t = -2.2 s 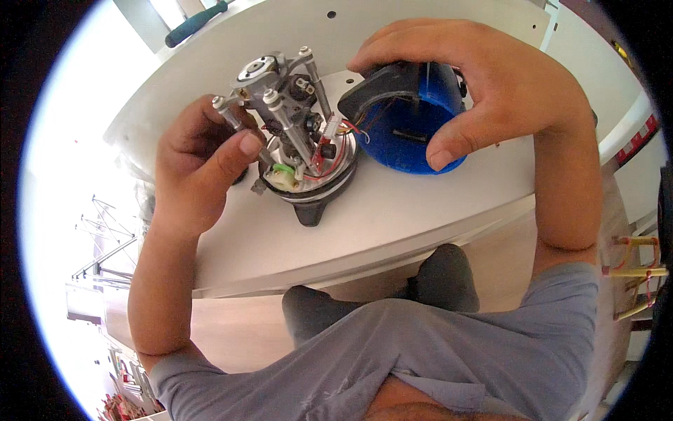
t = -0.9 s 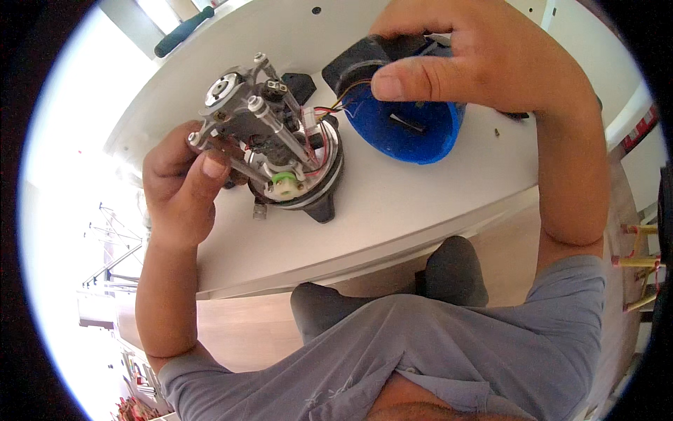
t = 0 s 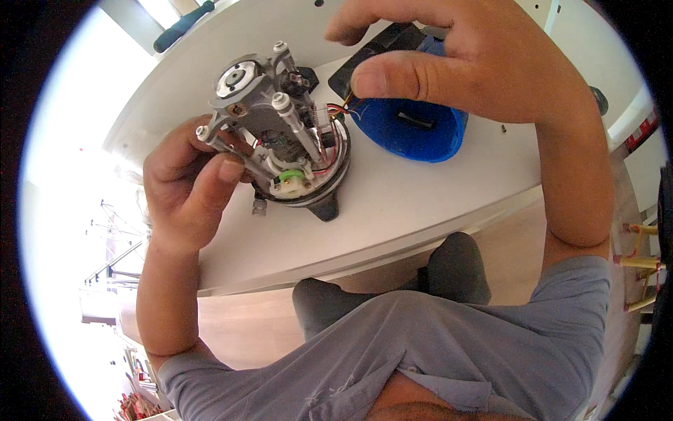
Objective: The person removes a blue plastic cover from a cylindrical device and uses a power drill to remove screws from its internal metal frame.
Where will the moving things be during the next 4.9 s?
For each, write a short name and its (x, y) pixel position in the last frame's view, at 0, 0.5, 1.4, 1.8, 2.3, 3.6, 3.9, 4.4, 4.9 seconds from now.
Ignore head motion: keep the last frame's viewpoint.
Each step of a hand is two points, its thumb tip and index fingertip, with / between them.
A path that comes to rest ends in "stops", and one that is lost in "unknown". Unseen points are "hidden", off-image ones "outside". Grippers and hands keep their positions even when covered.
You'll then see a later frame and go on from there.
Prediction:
cylindrical device with metal frame: (274, 134) (273, 129) (278, 130) (277, 127) (286, 128) (270, 126) (269, 120) (279, 129) (283, 126)
left hand: (232, 158)/(234, 145) (215, 146)/(228, 136) (259, 159)/(251, 147) (260, 157)/(255, 144) (269, 175)/(245, 131) (311, 230)/(279, 116) (311, 230)/(263, 103) (315, 237)/(270, 112) (318, 238)/(274, 103)
right hand: (384, 105)/(369, 44) (370, 110)/(365, 69) (333, 103)/(347, 77) (316, 108)/(342, 93) (326, 104)/(355, 87) (332, 103)/(358, 87) (334, 92)/(358, 78) (331, 87)/(353, 71) (332, 98)/(352, 79)

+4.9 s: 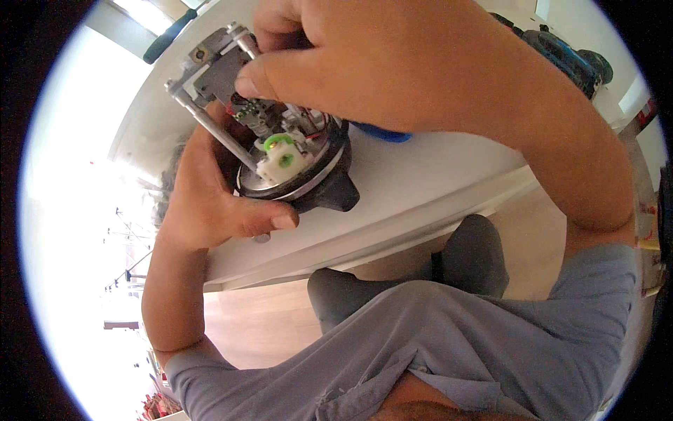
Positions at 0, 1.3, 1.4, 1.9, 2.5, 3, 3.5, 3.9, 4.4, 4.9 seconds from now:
cylindrical device with metal frame: (258, 118) (259, 123) (259, 119) (276, 122) (269, 126) (264, 134) (262, 131) (256, 134) (261, 128) (254, 131)
left hand: (301, 224)/(258, 97) (303, 230)/(259, 103) (307, 227)/(260, 102) (313, 220)/(270, 99) (303, 219)/(259, 93) (296, 236)/(256, 111) (305, 231)/(281, 110) (314, 225)/(293, 119) (311, 222)/(281, 115) (308, 234)/(274, 109)
right hand: (292, 84)/(319, 63) (288, 87)/(335, 71) (287, 87)/(334, 70) (315, 120)/(354, 86) (295, 69)/(326, 56) (302, 70)/(311, 48) (284, 105)/(316, 69) (280, 106)/(313, 80) (286, 105)/(331, 84) (297, 118)/(334, 99)

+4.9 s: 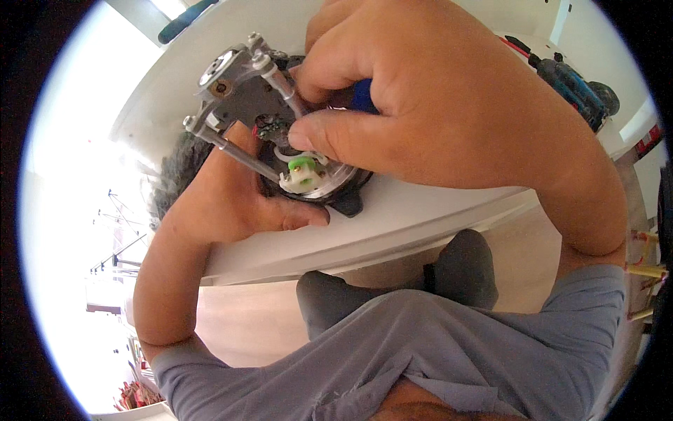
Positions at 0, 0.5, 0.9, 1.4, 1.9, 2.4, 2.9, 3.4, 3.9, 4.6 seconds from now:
cylindrical device with metal frame: (273, 126) (279, 128) (281, 128) (284, 128) (284, 124) (283, 121) (278, 123) (286, 125) (286, 122) (294, 124)
left hand: (314, 237)/(290, 107) (318, 221)/(294, 112) (322, 220)/(295, 105) (323, 220)/(301, 107) (323, 222)/(294, 106) (324, 221)/(290, 99) (324, 219)/(292, 106) (330, 222)/(295, 97) (333, 218)/(296, 99) (312, 228)/(298, 99)
right hand: (328, 119)/(363, 105) (331, 126)/(366, 112) (328, 126)/(365, 113) (326, 127)/(364, 112) (330, 115)/(371, 105) (327, 114)/(381, 112) (325, 110)/(373, 104) (330, 115)/(370, 99) (319, 109)/(366, 94) (328, 75)/(351, 49)

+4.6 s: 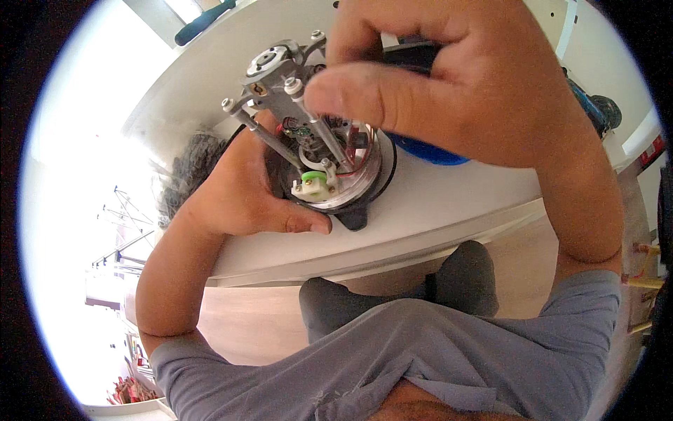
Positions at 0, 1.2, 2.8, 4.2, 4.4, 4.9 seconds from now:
left hand: (322, 233)/(313, 109) (271, 153)/(258, 130) (290, 148)/(272, 103) (244, 115)/(254, 89) (247, 119)/(257, 89) (254, 126)/(258, 96)
right hand: (348, 91)/(368, 66) (351, 113)/(314, 37) (374, 84)/(317, 30) (372, 80)/(343, 54) (370, 83)/(344, 59) (369, 84)/(343, 62)

